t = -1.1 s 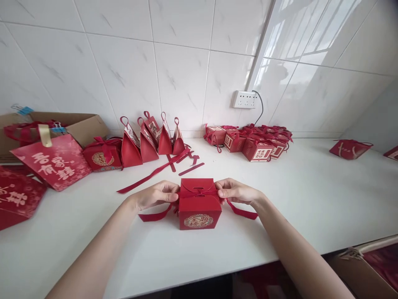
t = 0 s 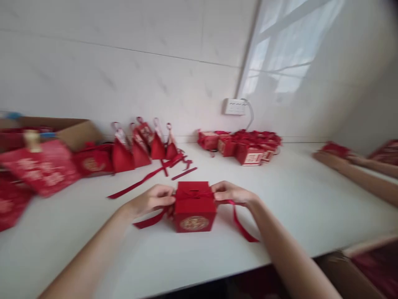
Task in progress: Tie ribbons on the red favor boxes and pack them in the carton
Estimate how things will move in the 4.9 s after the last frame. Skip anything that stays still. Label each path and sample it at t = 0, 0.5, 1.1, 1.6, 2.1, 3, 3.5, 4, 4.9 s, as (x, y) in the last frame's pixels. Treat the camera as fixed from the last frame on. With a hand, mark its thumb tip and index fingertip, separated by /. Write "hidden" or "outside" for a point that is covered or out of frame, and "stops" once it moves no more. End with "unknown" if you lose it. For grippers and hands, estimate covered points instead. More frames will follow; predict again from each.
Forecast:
red satin ribbon: (195, 195) (192, 197) (194, 197) (185, 195) (192, 188) (184, 183) (190, 183) stops
left hand: (176, 202)/(164, 204) (173, 199)/(158, 207) (173, 203)/(162, 209) (170, 205)/(172, 199) (194, 185)/(190, 190) (181, 183)/(184, 185) (191, 187)/(189, 186) (190, 185)/(193, 187) (191, 183)/(183, 186)
right hand: (210, 199)/(212, 202) (208, 197)/(218, 203) (211, 187)/(215, 196) (191, 189)/(187, 194) (192, 192)/(189, 193) (187, 181)/(185, 185) (194, 184)/(191, 188) (196, 181)/(193, 183) (199, 181)/(193, 185)

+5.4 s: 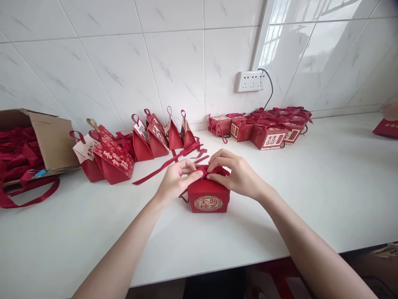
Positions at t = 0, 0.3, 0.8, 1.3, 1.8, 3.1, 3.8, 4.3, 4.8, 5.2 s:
left hand: (203, 171)/(194, 175) (204, 171)/(194, 175) (204, 169)/(194, 173) (201, 171)/(194, 174) (201, 174)/(196, 177) (199, 179)/(198, 183) (198, 177)/(196, 184) (198, 178)/(192, 183) (197, 179)/(190, 183) (195, 180)/(186, 183)
right hand: (210, 174)/(209, 176) (213, 168)/(208, 173) (212, 169)/(210, 173) (221, 171)/(219, 174) (216, 173)/(215, 175) (219, 176)/(212, 178) (221, 173)/(211, 176) (224, 174)/(213, 178) (226, 174)/(216, 176) (230, 175)/(219, 177)

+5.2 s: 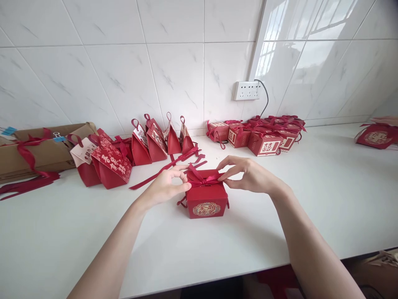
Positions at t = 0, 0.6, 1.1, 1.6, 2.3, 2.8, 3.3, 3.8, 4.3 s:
red favor box with gold emblem: (206, 196) (206, 198) (209, 204) (210, 208) (210, 209) (207, 204) stops
red satin ribbon: (204, 180) (206, 182) (213, 190) (219, 197) (212, 189) (207, 184) stops
left hand: (193, 185)/(184, 189) (199, 180)/(187, 189) (207, 187)/(191, 185) (215, 187)/(204, 171) (213, 184)/(202, 174) (207, 180)/(194, 173) (193, 175)/(183, 183) (197, 187)/(185, 195) (193, 192)/(184, 199)
right hand: (227, 181)/(217, 183) (218, 167)/(213, 168) (225, 185)/(233, 190) (236, 210)/(245, 210) (220, 169)/(231, 175) (220, 193)/(229, 191) (225, 190)/(224, 190) (225, 192)/(225, 191) (225, 192)/(226, 192)

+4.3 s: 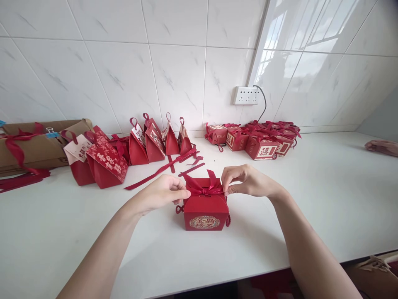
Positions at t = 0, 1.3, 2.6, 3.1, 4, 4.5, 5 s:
red favor box with gold emblem: (205, 206) (206, 211) (202, 204) (203, 205) (202, 206) (208, 224) (208, 224)
red satin ribbon: (205, 189) (203, 195) (202, 187) (203, 187) (202, 191) (208, 207) (209, 210)
left hand: (192, 194)/(182, 201) (191, 204)/(181, 202) (192, 189)/(175, 197) (191, 193)/(174, 197) (190, 178)/(186, 180) (199, 187)/(193, 193) (200, 192)/(200, 194)
right hand: (224, 194)/(225, 195) (198, 176)/(199, 181) (217, 188)/(227, 197) (221, 191)/(232, 198) (211, 172)/(213, 174) (203, 175)/(199, 182) (204, 174)/(199, 195)

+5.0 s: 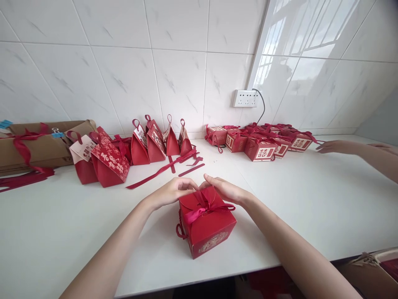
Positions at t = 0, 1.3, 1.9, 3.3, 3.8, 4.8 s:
red favor box with gold emblem: (207, 222) (214, 192) (210, 195) (202, 176) (199, 178) (201, 175)
red satin ribbon: (208, 208) (213, 177) (205, 180) (199, 173) stops
left hand: (200, 190)/(199, 193) (190, 195)/(185, 202) (191, 170)/(187, 187) (184, 172)/(184, 169) (180, 172)/(179, 179) (186, 168)/(183, 169)
right hand: (204, 173)/(198, 194) (224, 161)/(224, 157) (229, 181)/(224, 154) (212, 190)/(209, 154) (209, 193)/(204, 159) (209, 191)/(208, 156)

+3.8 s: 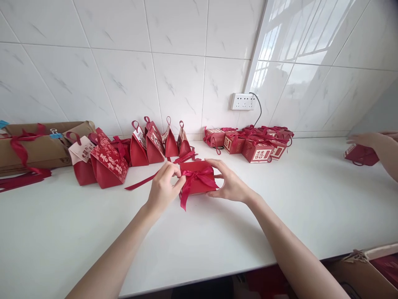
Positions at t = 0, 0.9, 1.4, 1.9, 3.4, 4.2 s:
red favor box with gold emblem: (198, 179) (200, 176) (249, 139) (247, 139) (202, 177) (196, 179)
red satin ribbon: (195, 176) (197, 174) (254, 131) (249, 130) (201, 177) (194, 178)
left hand: (180, 173)/(179, 180) (185, 169)/(182, 170) (178, 164)/(176, 167) unknown
right hand: (207, 194)/(203, 160) (207, 192)/(206, 157) (246, 150)/(281, 130) (243, 151)/(278, 126) (215, 165)/(219, 171) (208, 172)/(215, 178)

